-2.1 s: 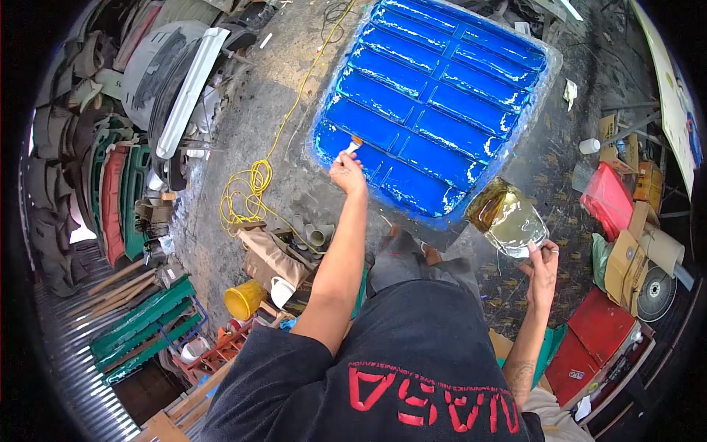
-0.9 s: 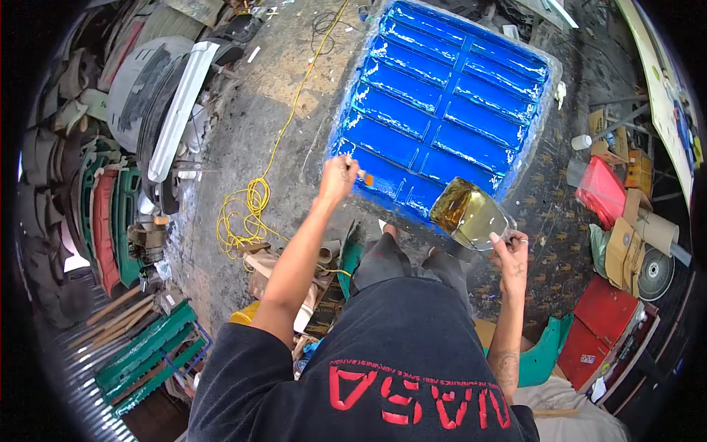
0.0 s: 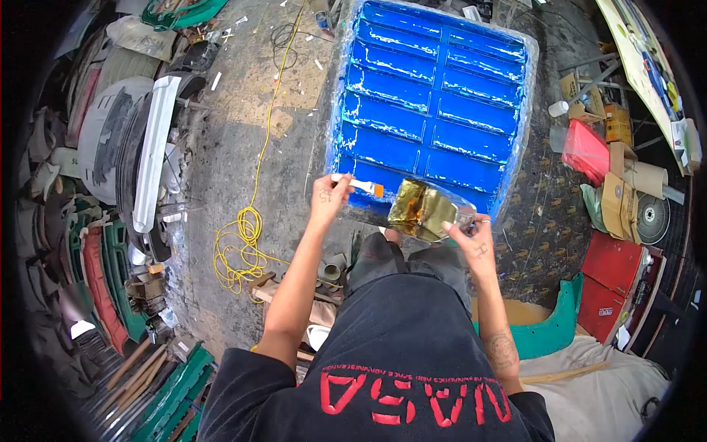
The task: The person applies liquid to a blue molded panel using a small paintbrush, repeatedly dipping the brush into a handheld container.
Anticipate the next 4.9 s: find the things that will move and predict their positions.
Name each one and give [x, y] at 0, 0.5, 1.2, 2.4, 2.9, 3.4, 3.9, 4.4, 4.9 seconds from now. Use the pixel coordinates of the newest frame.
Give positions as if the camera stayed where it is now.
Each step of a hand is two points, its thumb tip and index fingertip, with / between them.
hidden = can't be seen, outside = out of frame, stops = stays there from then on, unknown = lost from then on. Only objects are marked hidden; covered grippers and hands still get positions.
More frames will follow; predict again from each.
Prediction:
small paintbrush with white handle: [366, 187] [391, 190] [399, 199] [378, 196] [415, 214] [399, 199] [404, 203] [390, 200] [359, 195]
clear cut plastic container: [431, 212] [467, 220] [486, 219] [451, 225] [507, 219] [530, 209] [537, 207] [537, 208] [531, 207]
left hand: [348, 177]/[352, 181] [385, 176]/[380, 180] [396, 183]/[391, 187] [366, 186]/[368, 190] [416, 221]/[420, 212] [393, 194]/[389, 198] [395, 198]/[390, 203] [383, 191]/[379, 198] [355, 188]/[355, 194]
right hand: [447, 225]/[468, 216] [488, 239]/[502, 232] [506, 237]/[518, 233] [465, 241]/[486, 231] [530, 238]/[538, 231] [553, 223]/[558, 214] [560, 220]/[562, 209] [560, 220]/[563, 210] [557, 218]/[558, 206]

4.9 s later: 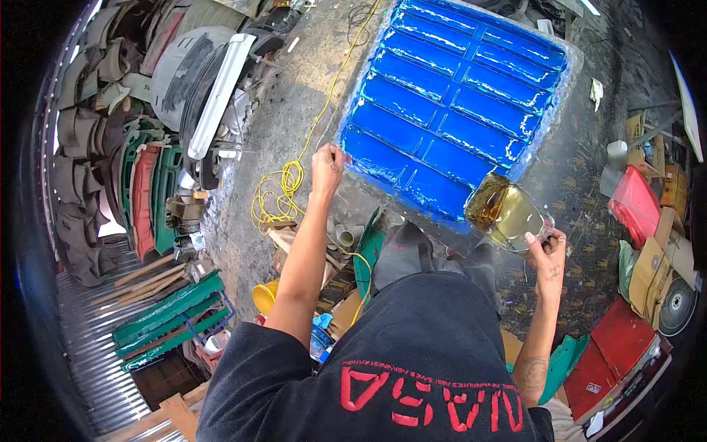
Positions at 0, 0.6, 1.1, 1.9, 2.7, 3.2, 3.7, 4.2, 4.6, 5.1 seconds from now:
small paintbrush with white handle: [344, 157] [330, 145] [350, 151] [338, 142] [390, 151] [342, 140] [370, 146] [379, 168] [369, 172] [416, 174]
clear cut plastic container: [507, 213] [471, 194] [469, 198] [491, 216] [465, 218] [442, 226] [442, 222] [443, 237] [450, 246] [464, 282]
left hand: [340, 150]/[341, 156] [319, 140]/[322, 143] [343, 146]/[346, 148] [332, 128]/[328, 135] [384, 155]/[396, 154] [334, 139]/[343, 143] [360, 147]/[373, 148] [377, 167]/[384, 170] [365, 173]/[374, 176] [407, 176]/[419, 175]
right hand: [533, 235]/[546, 225] [497, 219]/[511, 216] [490, 225]/[510, 223] [516, 246]/[529, 240] [472, 259]/[487, 262] [447, 267]/[460, 269] [443, 264]/[461, 269] [438, 279]/[458, 284] [445, 287]/[461, 294] [452, 324]/[462, 330]

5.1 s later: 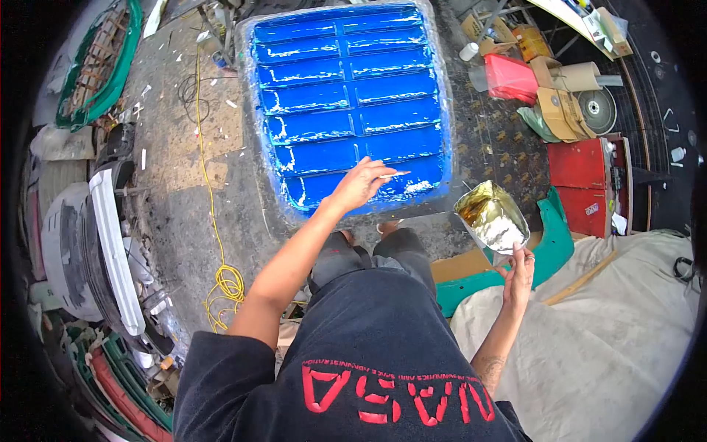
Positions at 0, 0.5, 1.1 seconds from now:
small paintbrush with white handle: [394, 173] [365, 187] [377, 199]
clear cut plastic container: [492, 218] [489, 201] [470, 156]
left hand: [389, 181]/[396, 172] [358, 186]/[371, 183] [372, 208]/[377, 197]
right hand: [517, 246]/[518, 246] [515, 222]/[518, 222] [497, 164]/[500, 155]

